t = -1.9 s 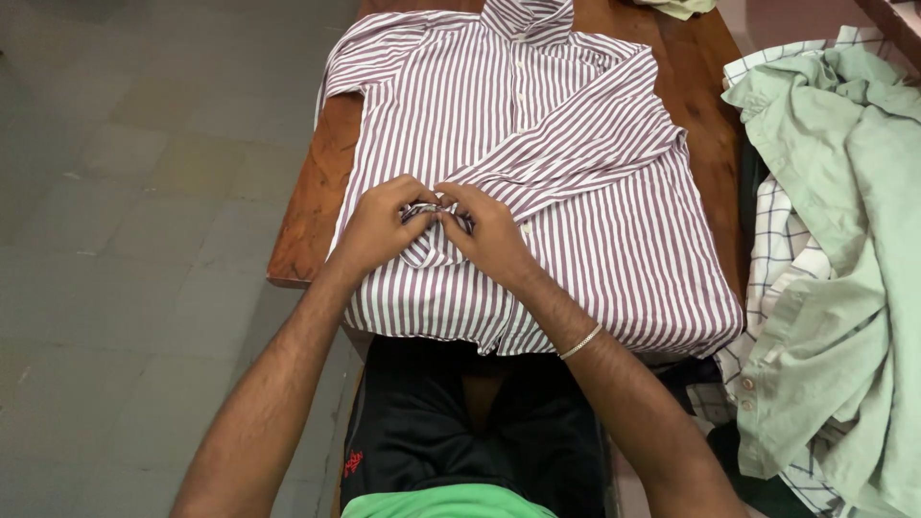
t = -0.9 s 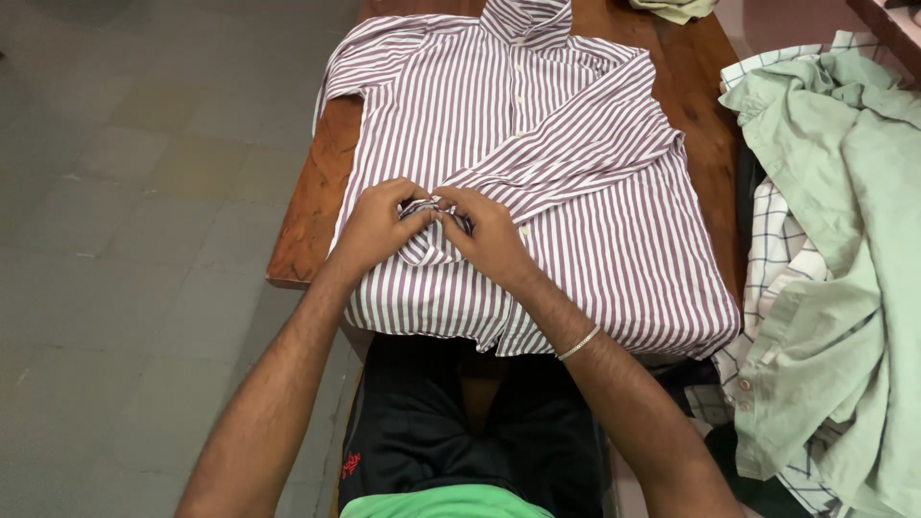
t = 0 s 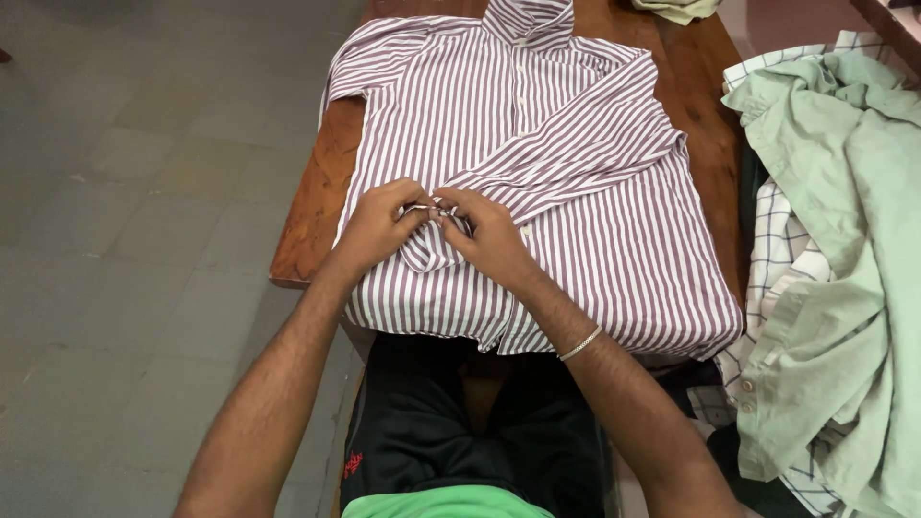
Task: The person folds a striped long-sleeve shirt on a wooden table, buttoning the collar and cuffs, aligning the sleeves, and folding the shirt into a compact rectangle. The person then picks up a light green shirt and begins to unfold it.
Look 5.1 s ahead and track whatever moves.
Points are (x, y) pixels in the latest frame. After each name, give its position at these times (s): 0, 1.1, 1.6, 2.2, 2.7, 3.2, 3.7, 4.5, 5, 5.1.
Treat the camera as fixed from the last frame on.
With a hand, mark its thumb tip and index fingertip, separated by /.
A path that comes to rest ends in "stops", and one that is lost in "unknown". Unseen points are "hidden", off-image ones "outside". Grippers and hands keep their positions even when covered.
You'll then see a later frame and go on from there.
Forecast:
right hand: (441, 222)/(436, 192) (443, 224)/(433, 203) (442, 228)/(435, 203) (441, 226)/(435, 198) (441, 224)/(435, 196) (442, 226)/(436, 213) (442, 224)/(435, 212) (449, 215)/(444, 214) stops

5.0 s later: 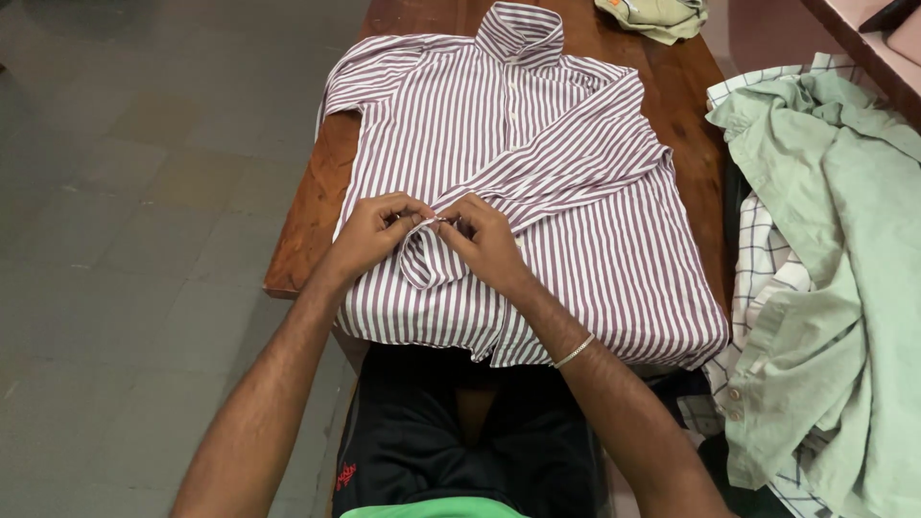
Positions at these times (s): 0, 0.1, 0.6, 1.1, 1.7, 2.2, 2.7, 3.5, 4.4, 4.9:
left hand: (423, 218)/(430, 214) (424, 221)/(432, 213) (426, 226)/(436, 214) (426, 226)/(439, 215) (428, 225)/(437, 213) (428, 229)/(437, 218) (426, 227)/(431, 225) (422, 227)/(434, 202) (402, 249)/(421, 222) (470, 227)/(469, 201)
right hand: (436, 228)/(439, 225) (437, 227)/(439, 224) (445, 226)/(442, 226) (449, 226)/(441, 214) (450, 223)/(447, 213) (450, 229)/(450, 221) (441, 236)/(440, 227) (436, 297)/(432, 278) (518, 277)/(524, 238) (580, 205)/(595, 176)

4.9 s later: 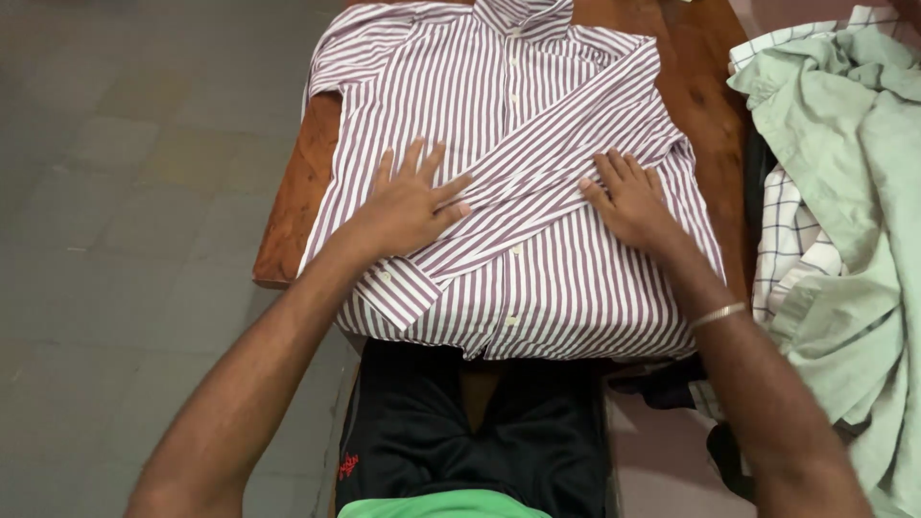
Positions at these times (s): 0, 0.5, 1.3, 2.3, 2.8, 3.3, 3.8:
maroon and white striped long-sleeve shirt: (515, 176) (515, 176) (522, 191) (506, 153) (522, 173) (511, 160) (510, 164)
left hand: (466, 210)/(465, 180) (466, 198)/(459, 165) (297, 102)/(311, 123) (438, 154)/(440, 149) (433, 153)/(448, 115) (330, 98)/(335, 83) (303, 82)/(300, 80)
right hand: (582, 183)/(599, 151) (628, 149)/(644, 131) (371, 111)/(384, 76) outside (420, 31)/(432, 20) outside (691, 12)/(630, 33)

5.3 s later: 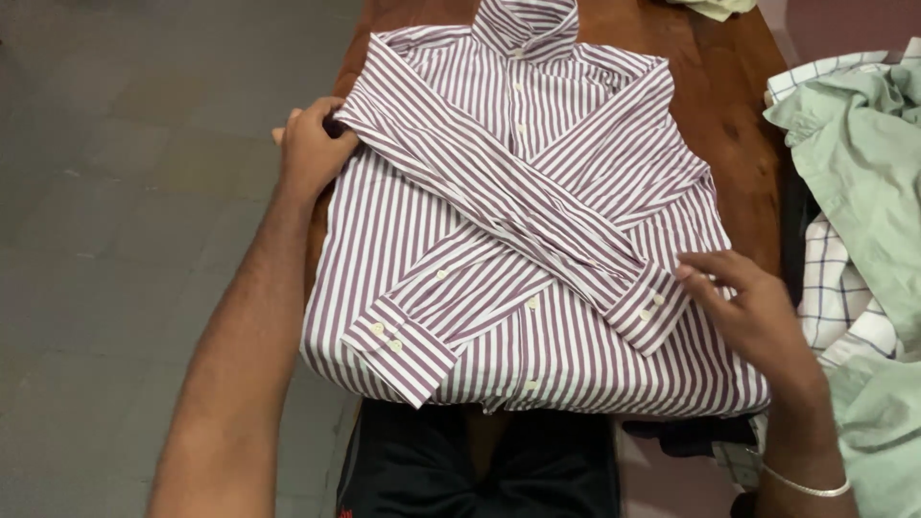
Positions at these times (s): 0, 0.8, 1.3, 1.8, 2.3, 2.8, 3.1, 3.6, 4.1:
maroon and white striped long-sleeve shirt: (527, 210) (513, 206) (522, 193) stops
left hand: (356, 129)/(345, 109) (360, 111)/(354, 87) (591, 181)/(608, 156) (642, 286)/(654, 254) (647, 273)/(643, 255) (637, 265)/(631, 259) (637, 258)/(626, 258) (643, 255)/(642, 252) (649, 263)/(652, 254)
right hand: (681, 280)/(682, 262) (675, 307)/(664, 274) (687, 277)/(681, 257) (678, 289)/(674, 267) (681, 269)/(683, 253) (656, 288)/(683, 253) (656, 275)/(685, 243) (661, 269)/(685, 243) (666, 268)/(687, 246)

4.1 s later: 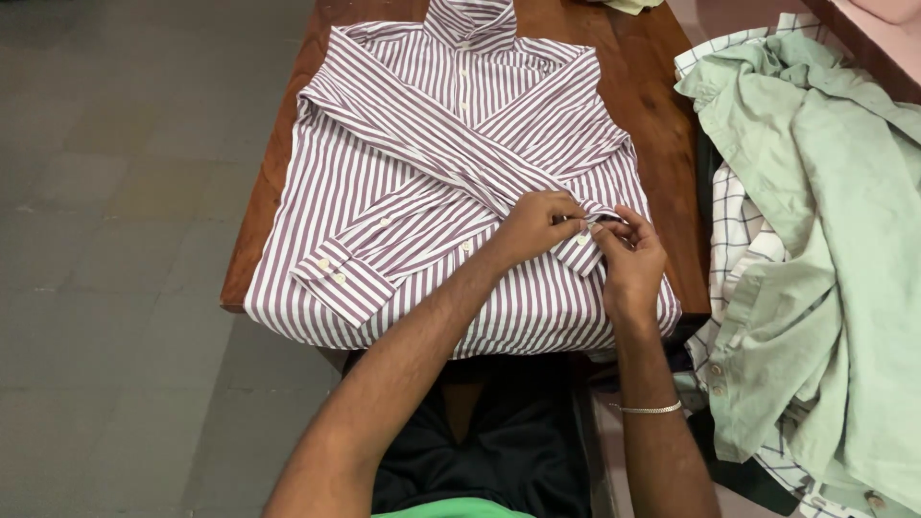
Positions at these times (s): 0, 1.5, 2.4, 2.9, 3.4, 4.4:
left hand: (584, 226)/(586, 218) (589, 238)/(583, 231) (588, 234)/(589, 225) (588, 232)/(583, 228) (560, 201)/(552, 193) (359, 136)/(332, 113)
right hand: (598, 228)/(615, 208) (598, 228)/(612, 202) (606, 228)/(621, 200) (615, 222)/(621, 205) (607, 223)/(634, 200) (595, 224)/(585, 223)

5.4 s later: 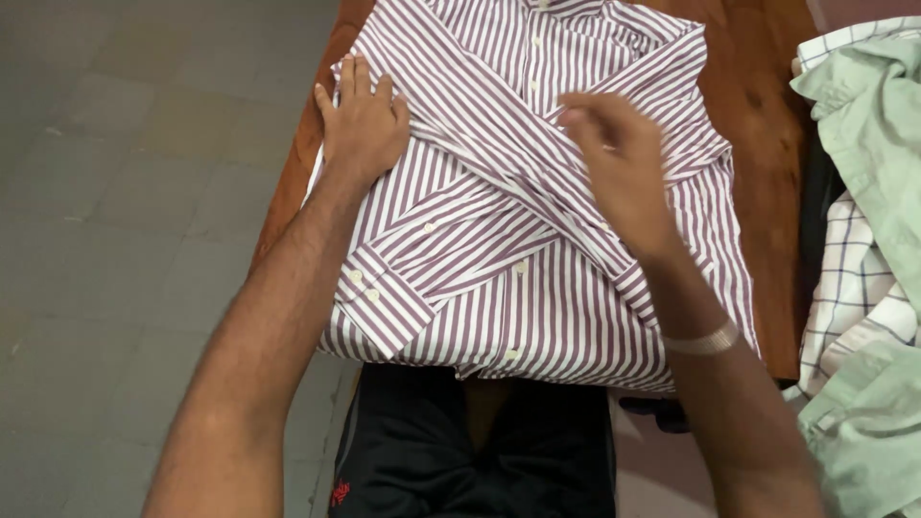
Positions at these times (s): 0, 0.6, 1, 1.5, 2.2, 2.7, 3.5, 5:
maroon and white striped long-sleeve shirt: (528, 173) (527, 173) (525, 168) (527, 183) (526, 193) (567, 188) (543, 186) (511, 185)
left hand: (397, 99)/(381, 76) (393, 102)/(378, 68) (409, 97)/(379, 68) (727, 343)/(694, 338) (741, 362)/(719, 347) (764, 356)/(741, 345) (483, 288)/(495, 212) (405, 265)/(419, 228)
right hand: (566, 111)/(556, 95) (581, 150)/(597, 140) (679, 175)/(694, 157) (723, 121)/(714, 136) (695, 106)/(677, 115) (760, 111)/(745, 111) unknown

